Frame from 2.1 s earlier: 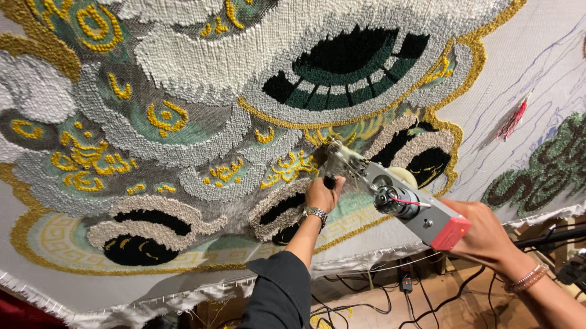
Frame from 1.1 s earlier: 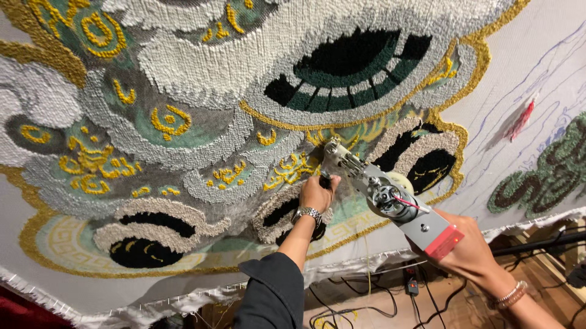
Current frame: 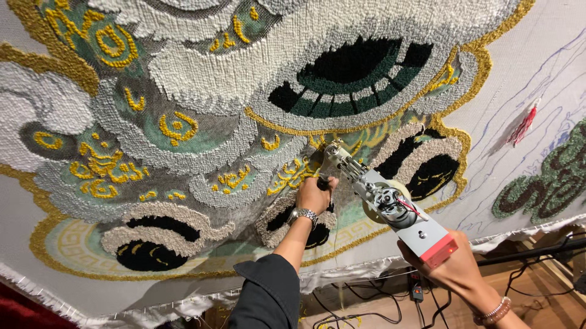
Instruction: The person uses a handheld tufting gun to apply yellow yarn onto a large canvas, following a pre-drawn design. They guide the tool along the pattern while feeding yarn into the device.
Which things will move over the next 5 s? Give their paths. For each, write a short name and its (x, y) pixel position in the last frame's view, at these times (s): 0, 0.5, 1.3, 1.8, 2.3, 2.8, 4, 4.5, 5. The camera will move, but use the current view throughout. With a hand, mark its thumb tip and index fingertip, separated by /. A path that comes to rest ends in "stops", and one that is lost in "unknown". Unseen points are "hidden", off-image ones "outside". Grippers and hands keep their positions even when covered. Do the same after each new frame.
grey and red tufting gun: (394, 205) (397, 205) (472, 227) (464, 222) (460, 215) (425, 194) (405, 188) (405, 187) (411, 184)
left hand: (338, 180)/(332, 184) (338, 177)/(330, 187) (380, 217)/(385, 219) (379, 220)/(379, 220) (372, 217)/(367, 219) (362, 184)/(353, 195) (348, 175)/(344, 180) (344, 173)/(342, 177) (345, 167)/(331, 184)
right hand: (404, 249)/(416, 245) (405, 250)/(415, 243) (497, 272)/(480, 266) (487, 263)/(468, 260) (481, 252)/(465, 252) (433, 232)/(439, 230) (414, 231)/(416, 211) (414, 227)/(417, 213) (417, 224)/(422, 232)

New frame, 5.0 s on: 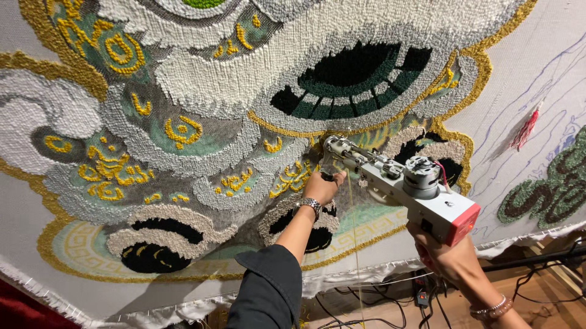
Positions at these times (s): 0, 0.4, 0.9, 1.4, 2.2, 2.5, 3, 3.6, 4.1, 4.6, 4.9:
grey and red tufting gun: (408, 190) (414, 198) (419, 200) (436, 206) (519, 203) (489, 177) (369, 180) (383, 200) (405, 199) (398, 184) (398, 188)
yellow yarn strand: (356, 247) (356, 247) (356, 247) (356, 247) (404, 301) (398, 258) (475, 248) (498, 257) (413, 280) (358, 269) (379, 285)
left hand: (345, 174)/(332, 191) (342, 174)/(327, 189) (342, 174)/(328, 190) (355, 187)/(353, 190) (406, 209)/(414, 208) (380, 191)/(387, 190) (310, 196)/(314, 200) (325, 207)/(330, 214) (336, 208)/(343, 207) (326, 208)/(329, 206) (325, 210)/(329, 210)
right hand: (414, 229)/(419, 237) (408, 229)/(400, 236) (412, 229)/(403, 238) (445, 240)/(428, 243) (478, 271)/(453, 242) (406, 295)/(424, 307) outside (573, 192)/outside (544, 134)/(514, 144) (490, 147)/(476, 156) (491, 145)/(471, 158)

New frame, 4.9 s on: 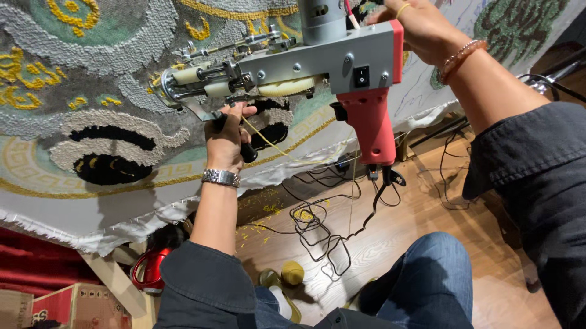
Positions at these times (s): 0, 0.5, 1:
grey and red tufting gun: (307, 68) (300, 78) (327, 82)
yellow yarn strand: (293, 158) (305, 138) (340, 151)
left hand: (237, 105)/(244, 106) (238, 111)/(245, 111) (258, 113)/(265, 120)
right hand: (386, 0)/(373, 22) outside/(438, 22) (476, 19)/(465, 39)

